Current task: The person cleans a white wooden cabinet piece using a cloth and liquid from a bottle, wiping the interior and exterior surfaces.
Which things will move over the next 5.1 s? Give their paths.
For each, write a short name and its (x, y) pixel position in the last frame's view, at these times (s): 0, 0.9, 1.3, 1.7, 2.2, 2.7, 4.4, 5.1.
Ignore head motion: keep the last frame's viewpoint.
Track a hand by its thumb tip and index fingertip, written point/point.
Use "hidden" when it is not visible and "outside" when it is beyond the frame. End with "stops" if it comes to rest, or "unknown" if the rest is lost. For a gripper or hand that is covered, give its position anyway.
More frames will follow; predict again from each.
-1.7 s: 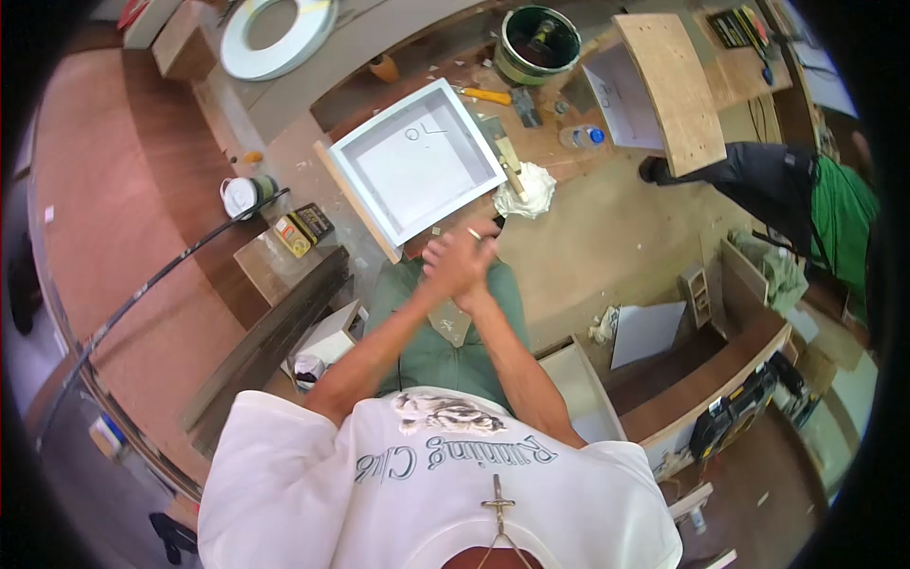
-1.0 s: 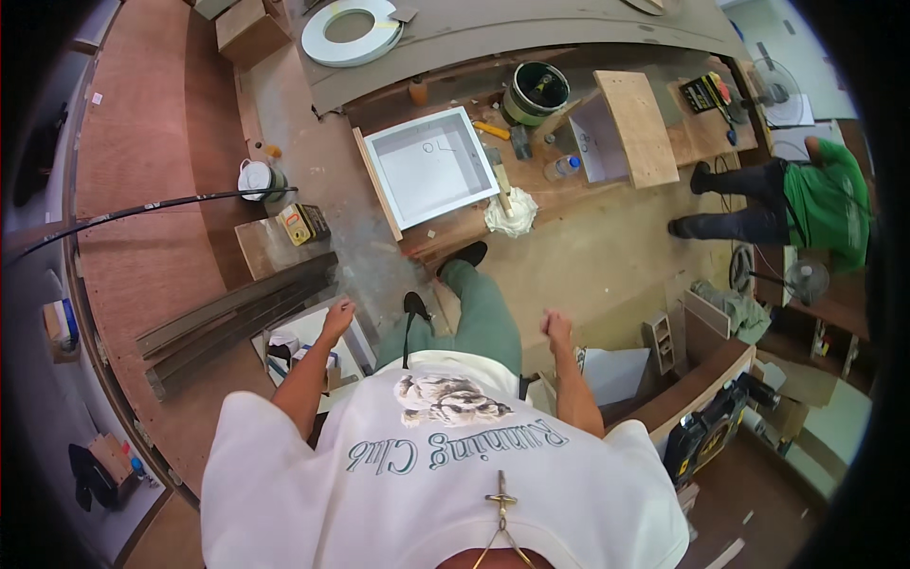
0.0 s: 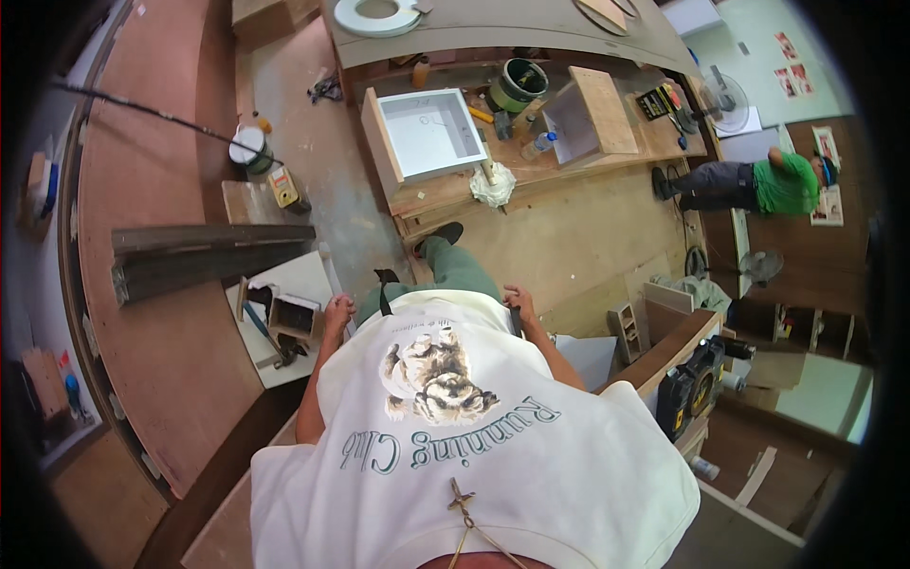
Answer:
crumpled white cloth: (492, 184) (492, 184) (492, 184) (492, 184) (492, 184) (492, 184) (492, 191) (536, 190)
left hand: (346, 295)/(348, 294) (383, 263)/(381, 260) (396, 273)/(393, 271) (390, 275)/(386, 274) (336, 154)/(339, 154) (366, 156)/(369, 158) (445, 192)/(444, 193) (543, 155)/(536, 140)
right hand: (507, 298)/(504, 287) (542, 273)/(540, 268) (546, 280)/(543, 276) (541, 261)/(540, 256) (502, 219)/(500, 219) (496, 251)/(500, 250) (499, 190)/(510, 196) (544, 188)/(545, 192)

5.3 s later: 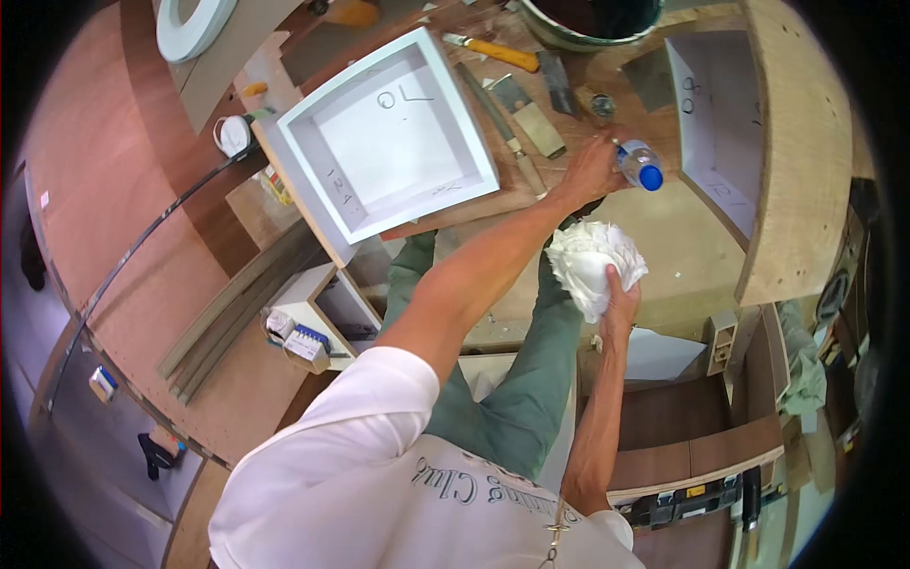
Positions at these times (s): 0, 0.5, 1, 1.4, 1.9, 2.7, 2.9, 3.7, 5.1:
crumpled white cloth: (593, 265) (585, 273) (544, 251) (544, 247) (551, 239) (537, 296) (499, 307) (487, 381) (380, 315)
clear plastic bottle with blue cap: (634, 162) (576, 237) (518, 224) (509, 223) (518, 215) (482, 252) (442, 255) (441, 328) (292, 337)
left hand: (635, 181)/(629, 139) (566, 257)/(563, 212) (499, 244)/(497, 204) (488, 243)/(483, 204) (490, 239)/(476, 202) (464, 270)/(463, 217) (429, 274)/(425, 222) (424, 325)/(425, 275) (303, 340)/(263, 255)
right hand: (611, 265)/(619, 252) (604, 260)/(603, 248) (572, 231)/(564, 212) (577, 217)/(557, 205) (575, 210)/(552, 199) (559, 260)/(542, 215) (517, 276)/(506, 223) (518, 392)/(515, 315) (451, 309)/(392, 246)

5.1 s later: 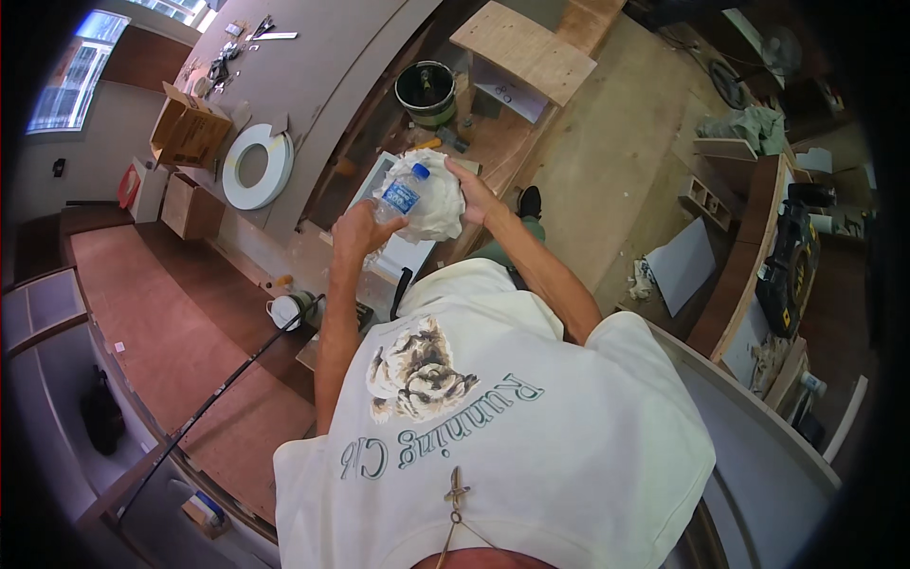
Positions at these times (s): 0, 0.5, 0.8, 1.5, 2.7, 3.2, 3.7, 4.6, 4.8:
crumpled white cloth: (432, 201) (427, 201) (424, 201) (416, 198) hidden hidden (442, 201) (527, 223) (511, 233)
clear plastic bottle with blue cap: (400, 198) (385, 203) (380, 204) (368, 200) (360, 202) (356, 202) (407, 194) (505, 149) (493, 148)
left hand: (405, 223)/(371, 209) (392, 230)/(362, 214) (387, 230)/(357, 218) (372, 227)/(346, 212) (364, 227)/(338, 216) (362, 228)/(335, 217) (408, 220)/(385, 193) (506, 155)/(496, 143) (485, 166)/(474, 149)

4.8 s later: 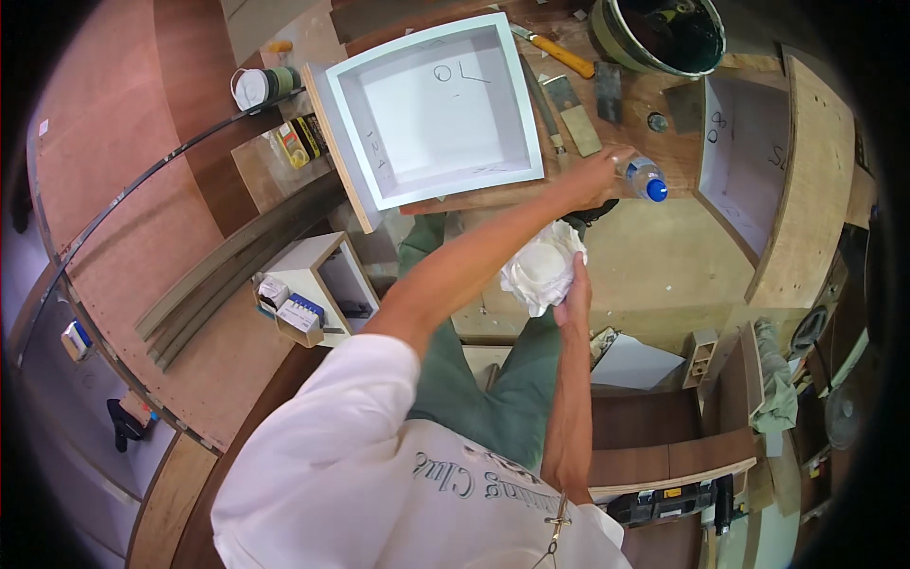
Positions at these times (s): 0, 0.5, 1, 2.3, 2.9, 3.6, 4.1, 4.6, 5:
crumpled white cloth: (543, 266) (376, 109) (364, 91) (371, 152) (364, 108) (377, 134) (357, 100) (356, 86) (359, 93)
left hand: (609, 181)/(623, 150) (292, 71)/(303, 65) (312, 42)/(335, 41) stops
right hand: (577, 251)/(558, 243) (374, 118)/(381, 119) (353, 111)/(357, 107) (359, 158)/(362, 153) (358, 122)/(360, 117) (364, 140)/(370, 134) (357, 115)/(361, 103) stops

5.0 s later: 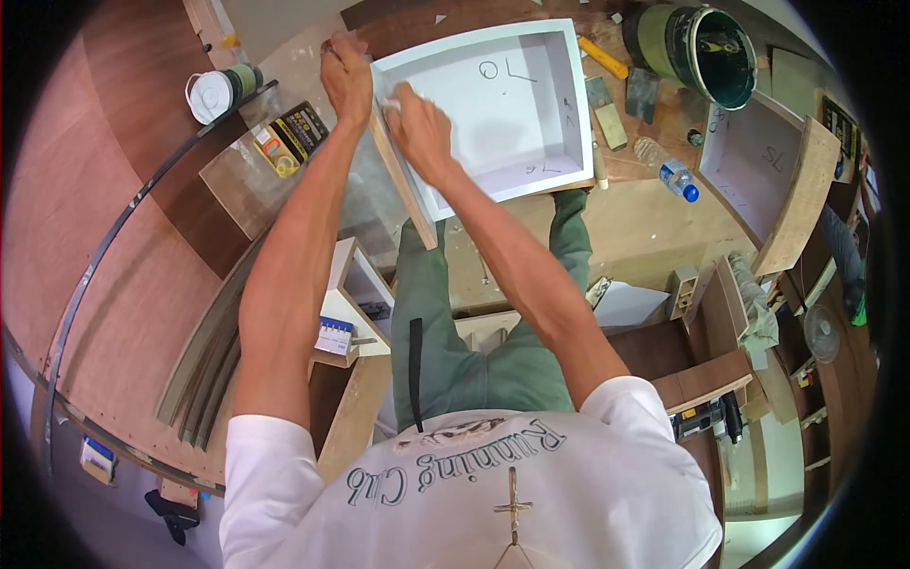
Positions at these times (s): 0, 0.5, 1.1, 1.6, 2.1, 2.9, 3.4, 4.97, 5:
crumpled white cloth: (394, 100) (414, 129) (421, 147) (398, 115) (388, 81) (389, 73) (393, 98) (389, 59) (413, 54)
right hand: (397, 124)/(403, 113) (402, 140)/(406, 127) (413, 159)/(419, 150) (402, 124)/(407, 115) (388, 101)/(393, 93) (379, 89)/(381, 89) (385, 99)/(387, 93) (392, 67)/(396, 68) (408, 62)/(411, 65)

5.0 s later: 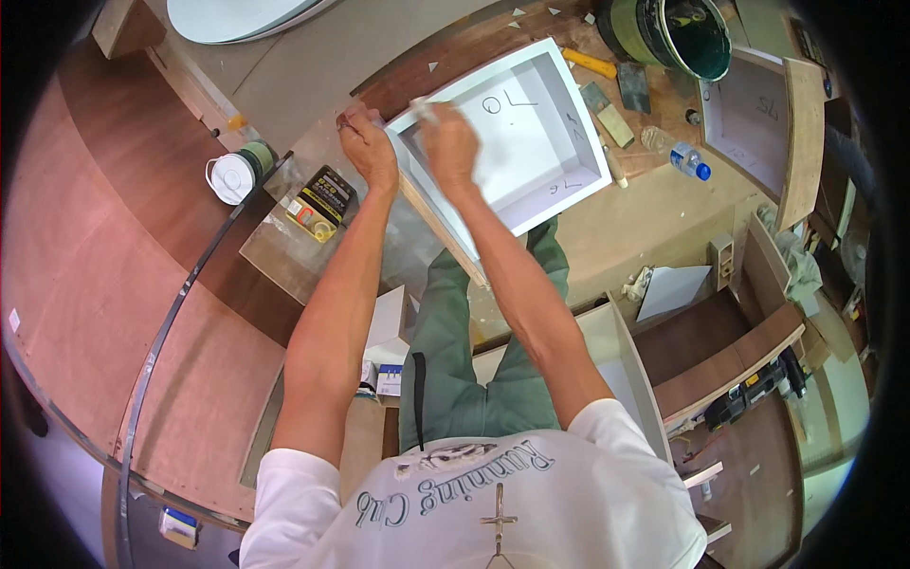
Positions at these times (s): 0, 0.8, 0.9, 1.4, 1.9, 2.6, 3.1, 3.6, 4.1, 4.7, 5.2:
crumpled white cloth: (424, 110) (414, 115) (461, 89) (462, 92) (434, 125) (484, 88) (494, 74) (485, 82) (449, 104) (502, 77) (534, 50)
right hand: (422, 118)/(424, 120) (420, 118)/(421, 104) (451, 98)/(456, 86) (457, 95)/(461, 93) (427, 121)/(434, 123) (470, 89)/(478, 91) (477, 81)/(483, 78) (474, 84)/(480, 82) (450, 99)/(458, 99) (491, 78)/(502, 79) (517, 54)/(527, 58)

